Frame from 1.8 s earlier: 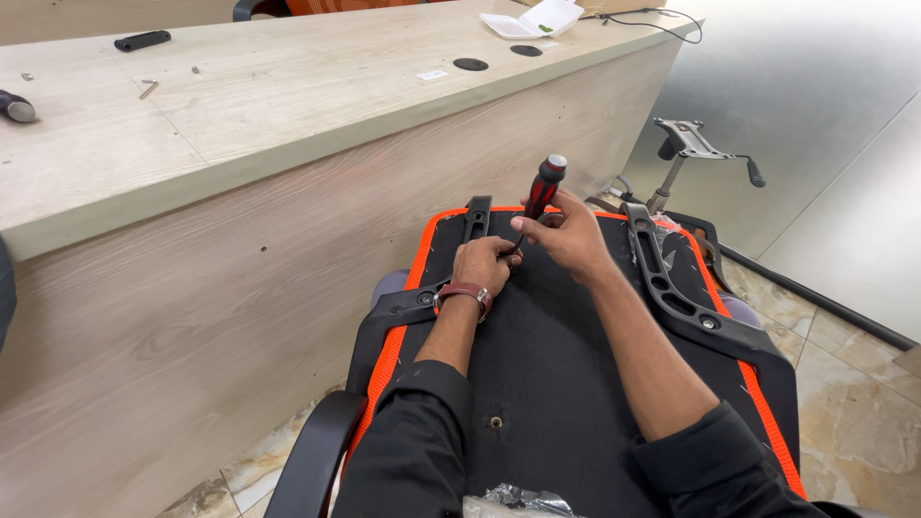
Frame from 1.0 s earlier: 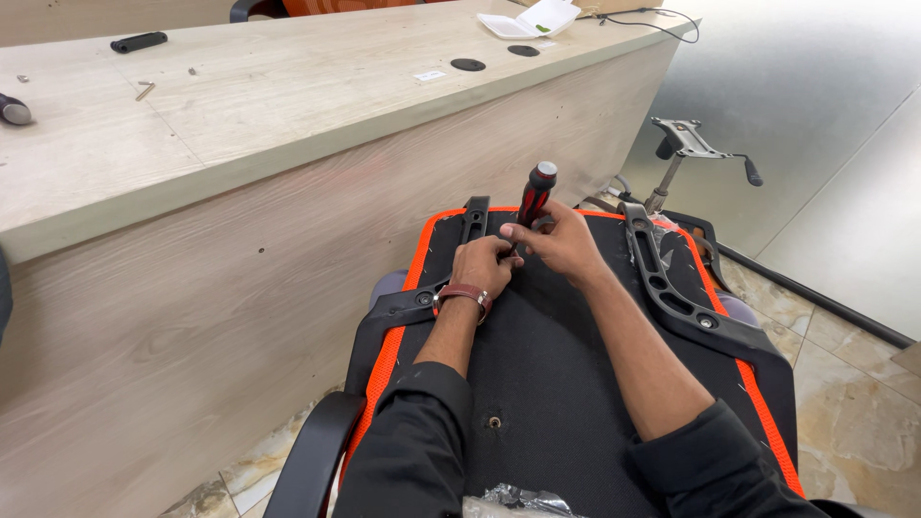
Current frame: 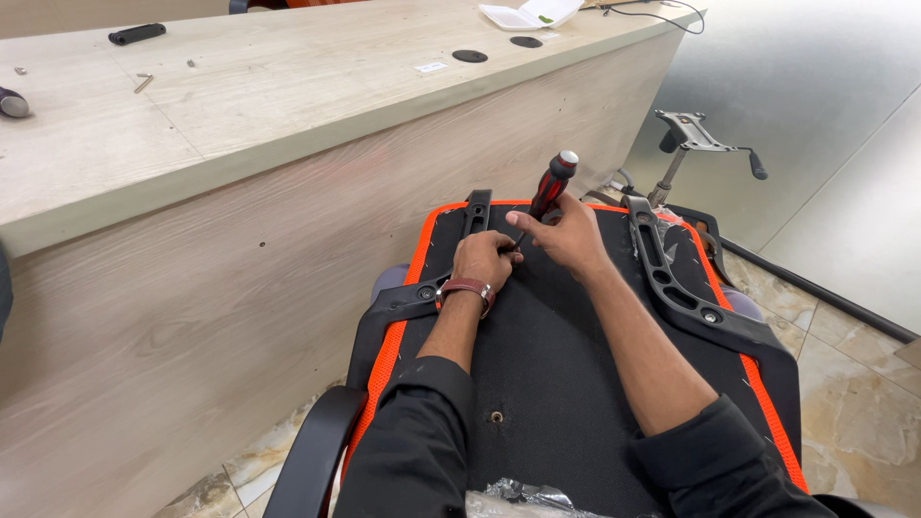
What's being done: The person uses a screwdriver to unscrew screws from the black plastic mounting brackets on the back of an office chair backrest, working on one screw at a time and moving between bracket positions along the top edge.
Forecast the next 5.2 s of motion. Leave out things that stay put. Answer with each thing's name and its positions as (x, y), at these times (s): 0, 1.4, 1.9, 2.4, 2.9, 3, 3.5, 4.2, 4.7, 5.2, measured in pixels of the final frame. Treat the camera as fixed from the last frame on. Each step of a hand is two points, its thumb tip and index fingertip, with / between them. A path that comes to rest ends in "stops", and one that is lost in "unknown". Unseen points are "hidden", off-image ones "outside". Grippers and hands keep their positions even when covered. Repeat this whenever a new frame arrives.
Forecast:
red and black screwdriver: (545, 194) (531, 192) (532, 192) (526, 191) (531, 194) (533, 194) (528, 193) (683, 181) (709, 193) (696, 185)
left hand: (513, 252)/(516, 248) (522, 250)/(516, 252) (520, 249)/(516, 250) (520, 249)/(512, 248) (521, 253)/(514, 249) (521, 253)/(514, 250) (518, 257)/(512, 253) (598, 264)/(596, 261) (626, 272)/(625, 274) (631, 268)/(627, 269)
right hand: (514, 220)/(536, 211) (523, 223)/(521, 192) (518, 224)/(520, 189) (515, 220)/(515, 197) (516, 223)/(513, 198) (517, 221)/(516, 198) (512, 218)/(515, 195) (658, 194)/(666, 183) (682, 200)/(698, 188) (666, 200)/(680, 187)

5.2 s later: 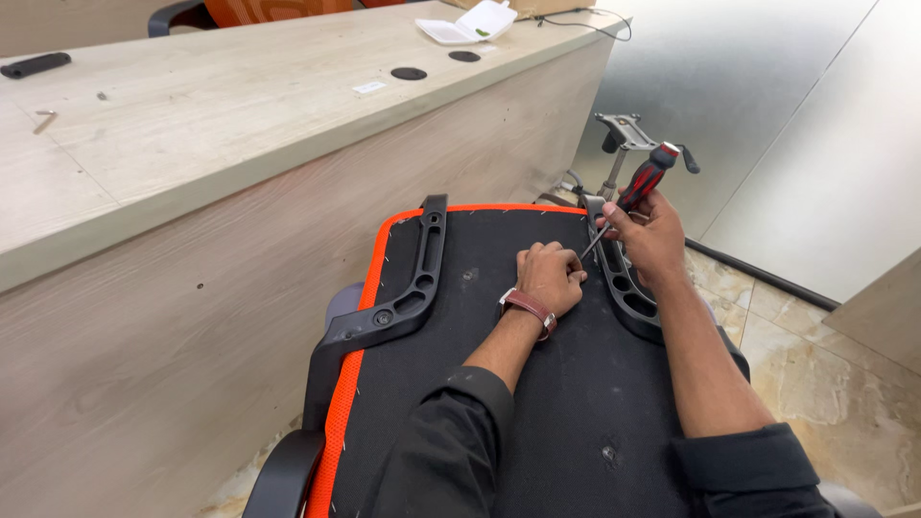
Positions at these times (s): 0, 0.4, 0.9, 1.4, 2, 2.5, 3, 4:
red and black screwdriver: (635, 190) (627, 191) (620, 196) (616, 204) (636, 206) (639, 217) (639, 208) (630, 208)
left hand: (581, 276)/(578, 277) (578, 276)/(574, 259) (579, 280)/(578, 273) (578, 283)/(578, 274) (579, 285)/(580, 276) (578, 275)/(569, 272) (591, 278)/(588, 269) (581, 277)/(580, 273)
right hand: (608, 206)/(620, 192) (600, 210)/(610, 196) (595, 217)/(603, 199) (592, 223)/(601, 209) (607, 222)/(607, 221) (611, 224)/(608, 227) (604, 227)/(611, 220) (587, 239)/(600, 217)

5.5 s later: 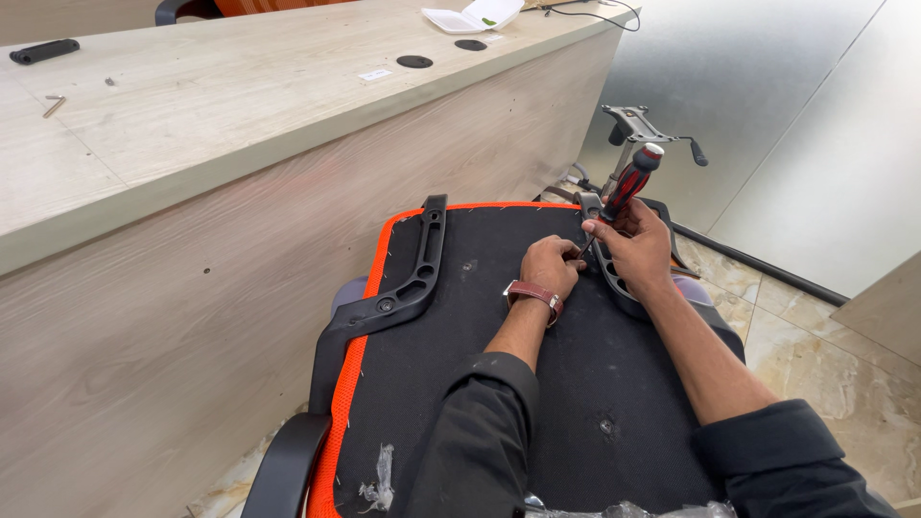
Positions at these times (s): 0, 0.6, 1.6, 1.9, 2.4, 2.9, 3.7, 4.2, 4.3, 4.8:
right hand: (587, 226)/(601, 204) (590, 225)/(596, 204) (582, 223)/(586, 205) (596, 188)/(597, 196) (587, 190)/(591, 195) (580, 215)/(587, 188) (603, 205)/(599, 190) (605, 208)/(606, 200) (607, 207)/(608, 200) (588, 228)/(589, 209)

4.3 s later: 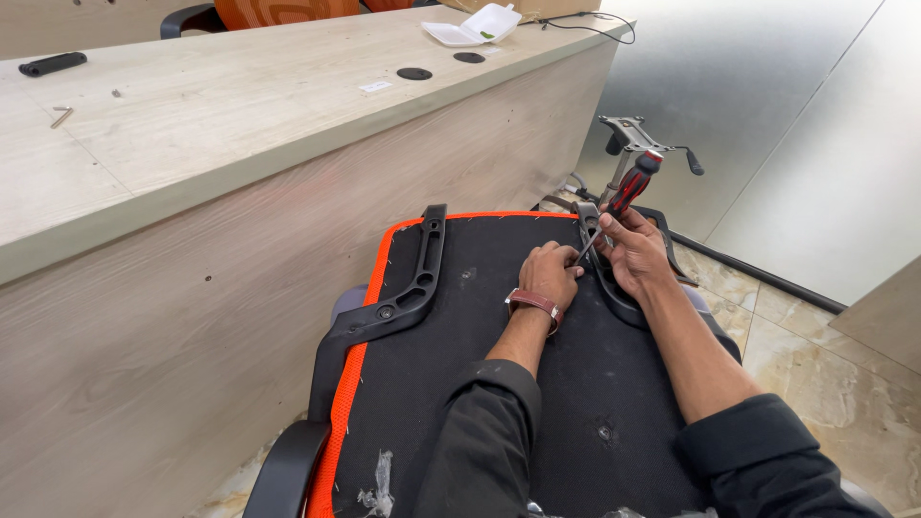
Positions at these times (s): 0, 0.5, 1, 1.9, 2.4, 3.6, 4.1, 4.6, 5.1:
left hand: (581, 267)/(576, 260) (577, 270)/(576, 264) (578, 266)/(579, 263) (575, 272)/(576, 259) (564, 253)/(568, 248) (583, 266)/(574, 260) (582, 265)/(577, 263) (572, 271)/(561, 261) (444, 254)/(408, 248)
right hand: (606, 216)/(607, 209) (587, 236)/(588, 218) (596, 232)/(597, 225) (594, 237)/(601, 218) (599, 231)/(598, 215) (592, 235)/(597, 207) (584, 245)/(587, 226) (585, 236)/(589, 232) (605, 226)/(602, 230)

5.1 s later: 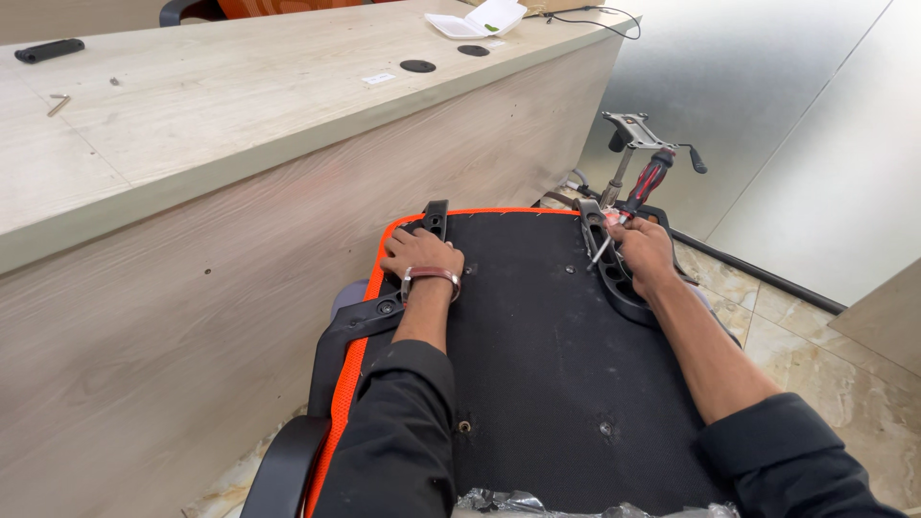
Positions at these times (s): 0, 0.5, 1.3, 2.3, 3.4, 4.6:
red and black screwdriver: (639, 194) (620, 219) (629, 179) (637, 205) (607, 200) (616, 205)
left hand: (447, 250)/(412, 243) (439, 265)/(424, 258) (588, 279)/(592, 269) (575, 273)/(579, 264) (582, 269)/(574, 263) (585, 270)/(579, 264)
right hand: (610, 224)/(607, 229) (620, 242)/(624, 255) (611, 220)/(604, 225) (598, 240)/(621, 208) (577, 242)/(584, 225) (581, 245)/(587, 233)

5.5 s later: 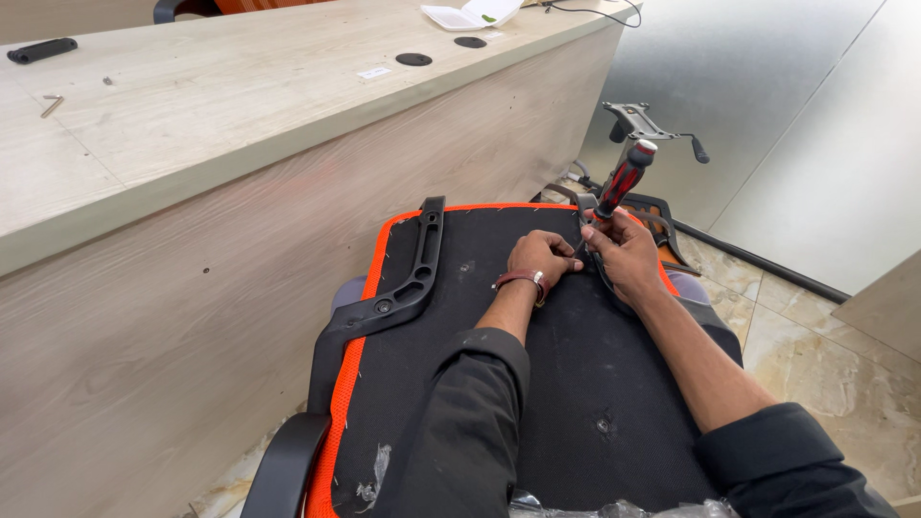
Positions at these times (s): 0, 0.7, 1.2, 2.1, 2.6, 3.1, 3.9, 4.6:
left hand: (582, 266)/(571, 255) (582, 266)/(576, 254) (580, 260)/(573, 254) (576, 260)/(576, 251) (583, 258)/(574, 255) (587, 253)/(579, 251) (577, 248)/(578, 242) (582, 255)/(579, 243)

